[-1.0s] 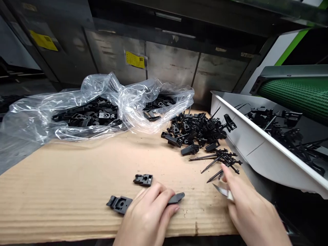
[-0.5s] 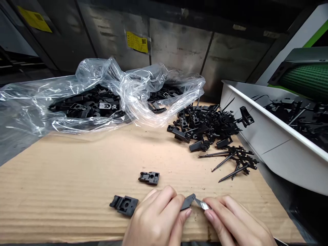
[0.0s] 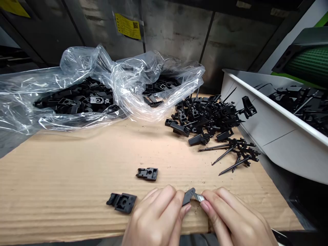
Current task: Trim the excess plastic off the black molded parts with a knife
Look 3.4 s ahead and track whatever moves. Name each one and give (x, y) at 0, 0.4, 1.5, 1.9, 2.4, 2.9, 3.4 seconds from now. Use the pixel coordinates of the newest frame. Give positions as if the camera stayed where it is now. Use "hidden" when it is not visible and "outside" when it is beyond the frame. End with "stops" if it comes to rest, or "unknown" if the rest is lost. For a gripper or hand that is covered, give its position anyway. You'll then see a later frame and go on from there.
trimming knife: (211, 196) (199, 198) (233, 206) (221, 204) (210, 201) (198, 199) (203, 209)

